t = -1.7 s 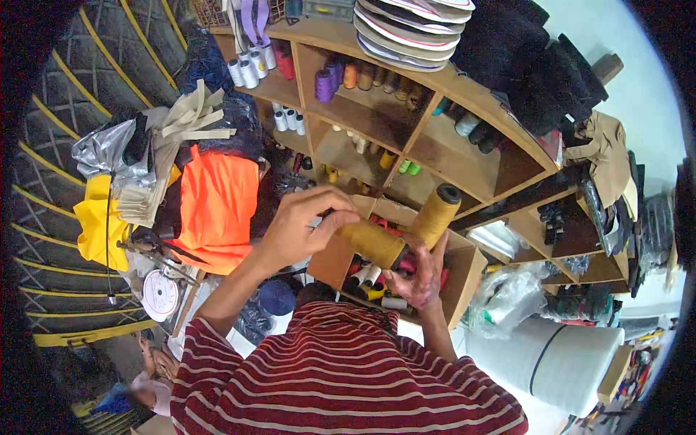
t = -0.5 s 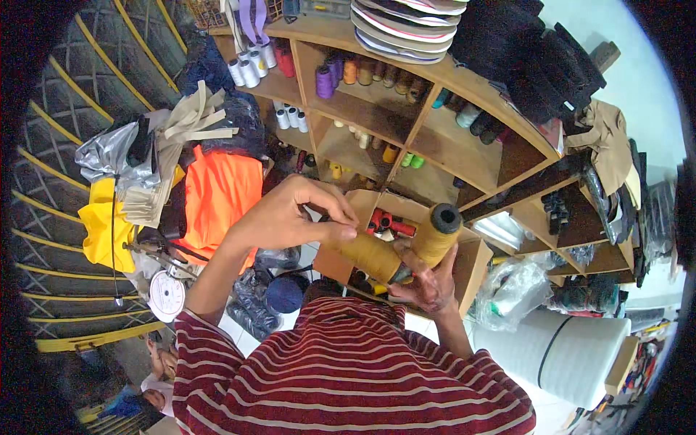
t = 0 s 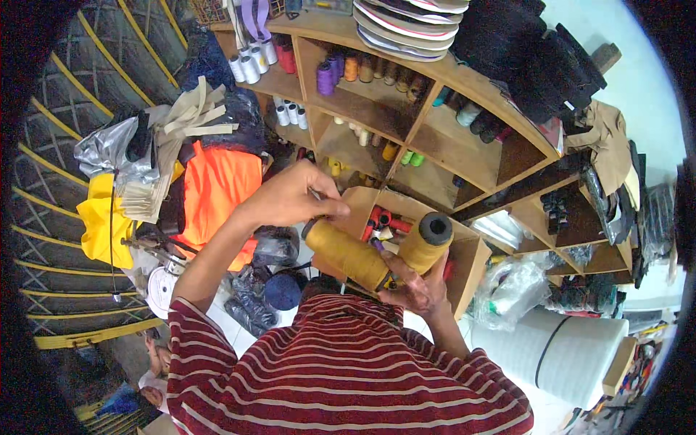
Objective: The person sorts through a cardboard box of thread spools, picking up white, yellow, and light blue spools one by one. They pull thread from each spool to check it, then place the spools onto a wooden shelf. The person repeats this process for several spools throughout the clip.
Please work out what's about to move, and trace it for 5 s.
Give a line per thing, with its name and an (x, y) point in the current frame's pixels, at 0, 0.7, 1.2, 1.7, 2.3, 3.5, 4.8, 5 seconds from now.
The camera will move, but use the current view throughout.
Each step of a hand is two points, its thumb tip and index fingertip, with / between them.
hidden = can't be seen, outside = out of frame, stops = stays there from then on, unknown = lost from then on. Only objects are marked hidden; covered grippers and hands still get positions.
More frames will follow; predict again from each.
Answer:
mustard yellow thread spool: (347, 253) (362, 230) (368, 243) (365, 246) (359, 241) (346, 240) (362, 229) (371, 236)
mustard yellow thread spool: (425, 244) (422, 199) (413, 205) (409, 207) (401, 205) (379, 209) (403, 203) (399, 204)
left hand: (343, 209)/(333, 210) (330, 190)/(336, 157) (378, 235)/(377, 223) (383, 233)/(380, 229) (375, 216)/(370, 210) (339, 261)/(363, 230) (337, 203)/(347, 181) (354, 247)/(372, 236)
right hand: (374, 293)/(390, 248) (387, 255)/(400, 229) (371, 265)/(391, 229) (366, 270)/(385, 234) (372, 261)/(383, 235) (375, 257)/(374, 243) (391, 247)/(391, 231) (389, 247)/(387, 232)

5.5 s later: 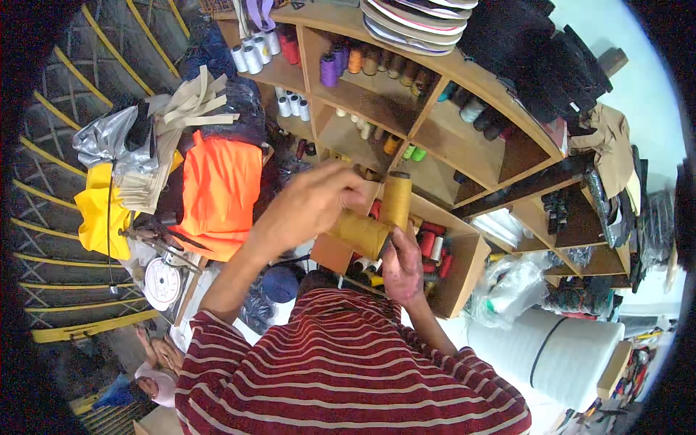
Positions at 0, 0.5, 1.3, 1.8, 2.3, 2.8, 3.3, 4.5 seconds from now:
mustard yellow thread spool: (358, 233) (369, 236) (350, 230) (369, 210) (364, 210) (349, 198) (348, 228) (355, 225)
mustard yellow thread spool: (396, 201) (402, 199) (401, 200) (399, 196) (397, 193) (396, 194) (379, 204) (387, 203)
left hand: (353, 201)/(352, 193) (355, 231)/(371, 220) (338, 163)/(331, 166) (343, 189)/(353, 157) (362, 200)/(361, 164) (383, 262)/(398, 238) (321, 149)/(322, 148) (325, 181)/(322, 181)
right hand: (384, 246)/(384, 230) (386, 244)/(388, 230) (383, 247)/(388, 229) (394, 229)/(374, 225) (381, 241)/(384, 222) stops

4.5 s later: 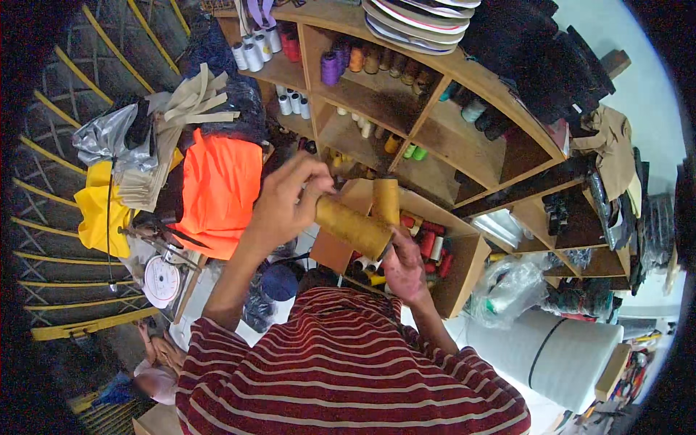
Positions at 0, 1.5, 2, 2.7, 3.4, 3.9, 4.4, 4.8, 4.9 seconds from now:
mustard yellow thread spool: (353, 226) (360, 155) (391, 117) (417, 86) stops
mustard yellow thread spool: (386, 202) (398, 219) (406, 222) (402, 209) (392, 190) hidden hidden hidden hidden
left hand: (324, 181)/(321, 180) (367, 166)/(356, 142) (408, 116)/(400, 92) (397, 106)/(392, 88) (391, 207)/(395, 181) (397, 104)/(388, 86) (401, 107)/(396, 91) stops
right hand: (379, 246)/(383, 229) (400, 244)/(408, 217) (390, 251)/(407, 223) (389, 236)/(401, 215) (390, 218)/(393, 203) (406, 246)/(409, 233) (406, 248)/(408, 237) (406, 251)/(407, 241) (404, 252)/(406, 242)

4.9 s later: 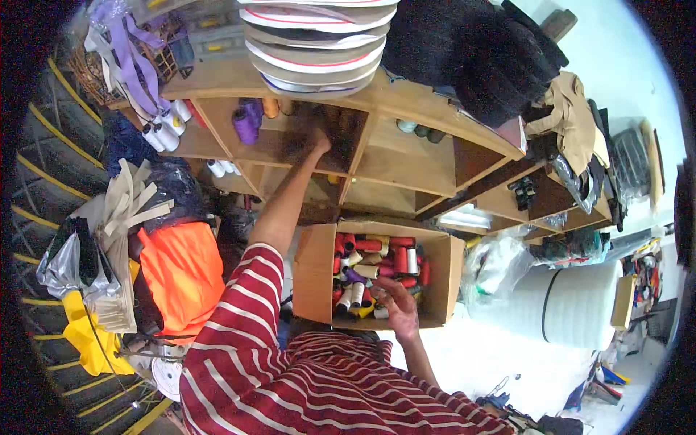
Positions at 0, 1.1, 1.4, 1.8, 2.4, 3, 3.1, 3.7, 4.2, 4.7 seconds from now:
light blue thread spool: hidden (375, 284) (375, 284) hidden hidden (374, 298) (369, 309) (373, 332) (359, 333) (356, 336)
left hand: (333, 134)/(325, 116) (343, 325)/(341, 317) (339, 328)/(341, 319) (346, 332)/(348, 323) (349, 331)/(349, 322) (351, 320)/(346, 310) (346, 306)/(344, 299) (365, 333)/(384, 324) (349, 333)/(370, 328) (354, 338)/(366, 332)
right hand: (381, 295)/(379, 282) (401, 293)/(394, 292) (380, 294)/(380, 290) (368, 289)/(370, 283) (370, 282)/(372, 270) (373, 304)/(380, 287) (372, 313)/(381, 288) (389, 318)/(375, 291) (372, 283)/(373, 278) (367, 283)/(371, 276)

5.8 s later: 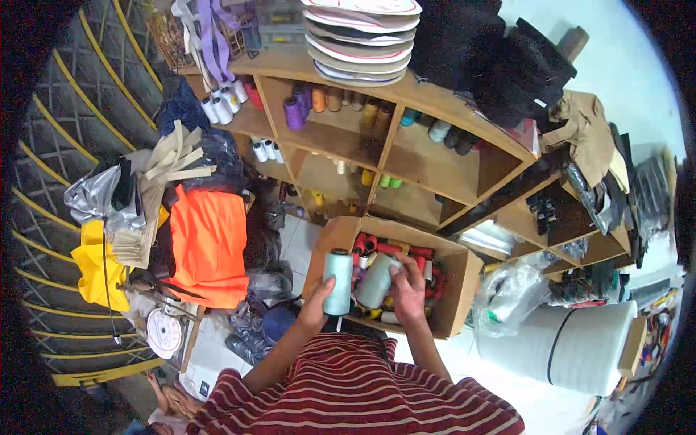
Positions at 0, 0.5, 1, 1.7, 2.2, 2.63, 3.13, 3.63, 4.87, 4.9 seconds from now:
light blue thread spool: (337, 283) (327, 277) (336, 262) (354, 280) (357, 275) (362, 276) (357, 282) (358, 290) (382, 270) (381, 269)
pale blue-green thread spool: (377, 281) (371, 281) (370, 312) (368, 314) (377, 312) (376, 312) (373, 317) (390, 272) hidden hidden
left hand: (330, 278)/(346, 272) (313, 276)/(333, 257) (327, 280)/(320, 239) (336, 250)/(336, 231) (357, 296)/(364, 259) (361, 282)/(361, 273) (320, 213)/(321, 219) (336, 266)/(340, 260) (350, 277)/(352, 284) (351, 278)/(352, 284)
right hand: (390, 269)/(395, 255) (392, 254)/(373, 242) (373, 281)/(369, 259) (356, 306)/(374, 266) (365, 301)/(381, 265) (365, 300)/(383, 262) (360, 311)/(383, 266) (357, 316)/(379, 271) (376, 300)/(407, 264) (379, 298)/(409, 263)

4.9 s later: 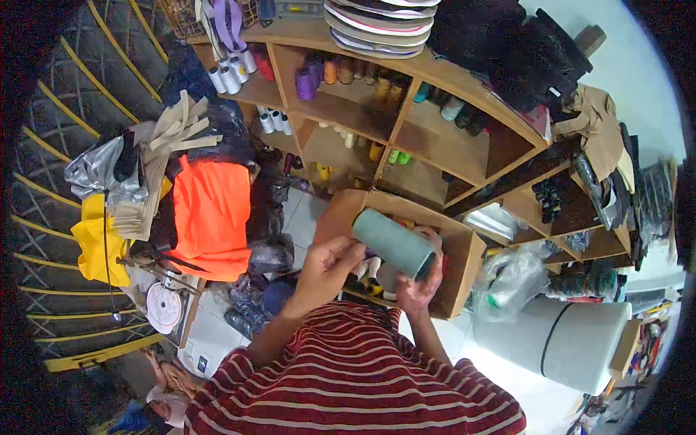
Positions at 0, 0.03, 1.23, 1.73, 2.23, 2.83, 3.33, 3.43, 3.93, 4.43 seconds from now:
light blue thread spool: (393, 243) (392, 242) (388, 230) (365, 228) (322, 244) (344, 253) (368, 269) (370, 272) (379, 292) (381, 299)
pale blue-green thread spool: hidden hidden (386, 273) (372, 278) (381, 258) (386, 227) (386, 209) (381, 214) (382, 223) (375, 225)
left hand: (360, 248)/(361, 255) (361, 249)/(361, 256) (335, 230)/(326, 187) (365, 229)/(333, 196) (318, 222)/(334, 227) (336, 236)/(341, 226) (381, 289)/(346, 257) (385, 296)/(350, 262) (361, 242)/(355, 205) (342, 215)/(342, 213)
right hand: (386, 273)/(418, 238) (389, 272)/(420, 237) (416, 243)/(390, 240) (379, 253)/(383, 234) (388, 256)/(389, 225) (400, 234)/(386, 224) (406, 228)/(391, 223) (405, 229)/(389, 224) (412, 232)/(381, 234) (406, 233)/(373, 238)

